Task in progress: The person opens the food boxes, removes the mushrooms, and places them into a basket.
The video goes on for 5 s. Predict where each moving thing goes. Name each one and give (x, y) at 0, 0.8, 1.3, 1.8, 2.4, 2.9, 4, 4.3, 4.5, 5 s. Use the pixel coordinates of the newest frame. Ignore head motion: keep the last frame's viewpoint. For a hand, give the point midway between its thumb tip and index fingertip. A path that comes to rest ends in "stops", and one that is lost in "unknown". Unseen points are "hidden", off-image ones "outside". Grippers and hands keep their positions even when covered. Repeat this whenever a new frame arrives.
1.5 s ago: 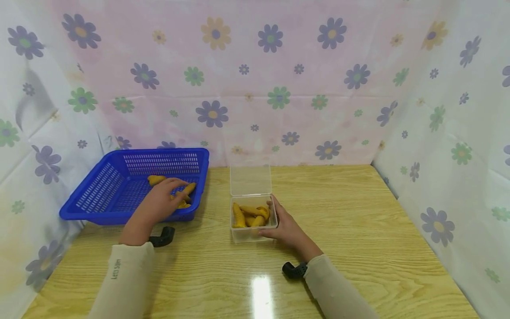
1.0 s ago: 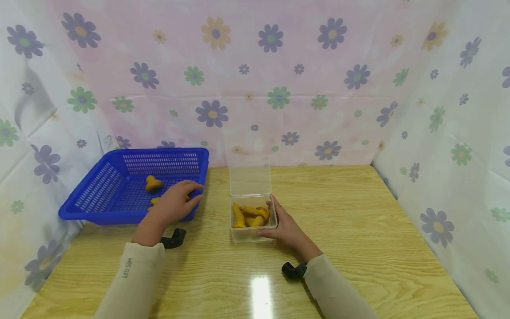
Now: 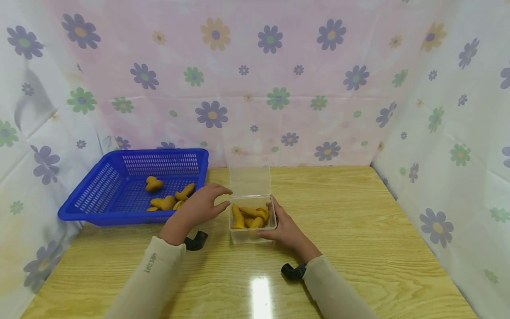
yellow long-stemmed mushroom: (256, 213) (256, 213) (256, 213) (258, 213) (258, 212) (258, 211) (255, 207) (253, 204) (252, 202) (242, 198)
left hand: (226, 200) (242, 207) (249, 212) (250, 214) (246, 214) (248, 214) (241, 207) (241, 205) (239, 203) (230, 199)

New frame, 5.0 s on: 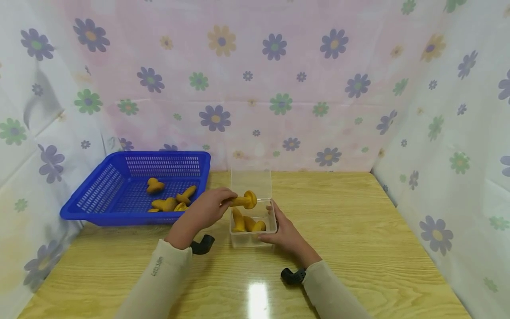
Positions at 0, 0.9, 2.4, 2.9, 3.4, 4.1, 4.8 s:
yellow long-stemmed mushroom: (244, 200) (217, 193) (182, 190) (182, 194) (183, 202) stops
left hand: (231, 201) (202, 194) (169, 193) (170, 196) (170, 195) (180, 193) (193, 194)

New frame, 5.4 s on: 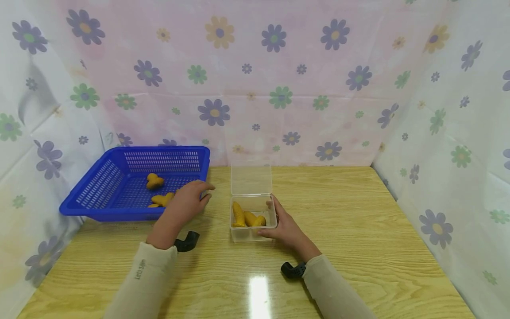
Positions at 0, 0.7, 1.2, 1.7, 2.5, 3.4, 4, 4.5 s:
yellow oval-capped mushroom: (238, 214) (238, 214) (238, 214) (238, 214) (238, 214) (242, 221) (244, 217) (249, 215)
left hand: (208, 193) (223, 198) (231, 204) (237, 208) (241, 211) (236, 220) (240, 218) (246, 215)

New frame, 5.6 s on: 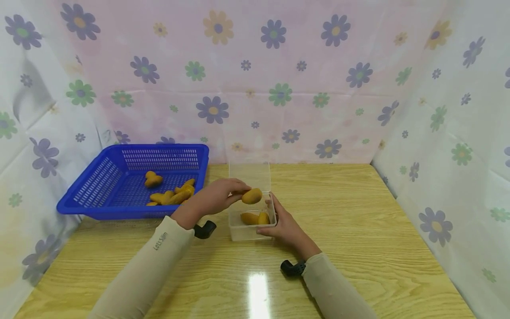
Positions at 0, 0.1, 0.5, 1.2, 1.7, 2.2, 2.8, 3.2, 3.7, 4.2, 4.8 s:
yellow oval-capped mushroom: (249, 195) (246, 192) (234, 184) (209, 177) (193, 175) (178, 176) (163, 183) (156, 188) (154, 192) (151, 195) (151, 195)
left hand: (243, 194) (240, 191) (228, 184) (201, 176) (185, 175) (171, 177) (155, 183) (147, 188) (146, 193) (150, 185) (176, 186)

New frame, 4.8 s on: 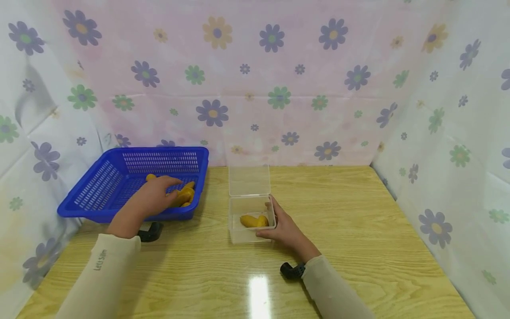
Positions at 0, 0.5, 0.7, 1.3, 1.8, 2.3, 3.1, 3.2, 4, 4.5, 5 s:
left hand: (176, 188) (200, 192) (207, 194) (228, 201) (240, 207) (249, 211) (257, 217) (258, 217) (260, 224) (260, 221) (259, 217)

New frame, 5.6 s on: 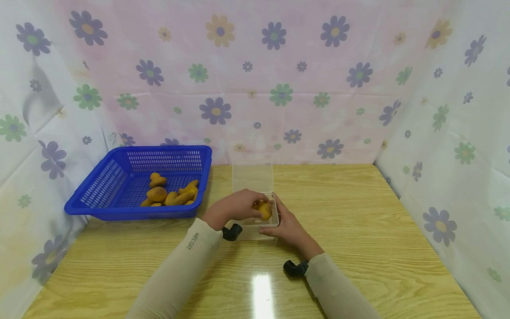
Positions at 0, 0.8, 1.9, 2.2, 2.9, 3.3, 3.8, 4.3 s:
yellow thick-stemmed mushroom: (262, 209) (253, 201) (227, 186) (219, 184) (201, 181) (192, 178) (186, 180) (183, 185)
left hand: (262, 210) (252, 199) (225, 185) (217, 183) (199, 178) (190, 176) (184, 177) (182, 181)

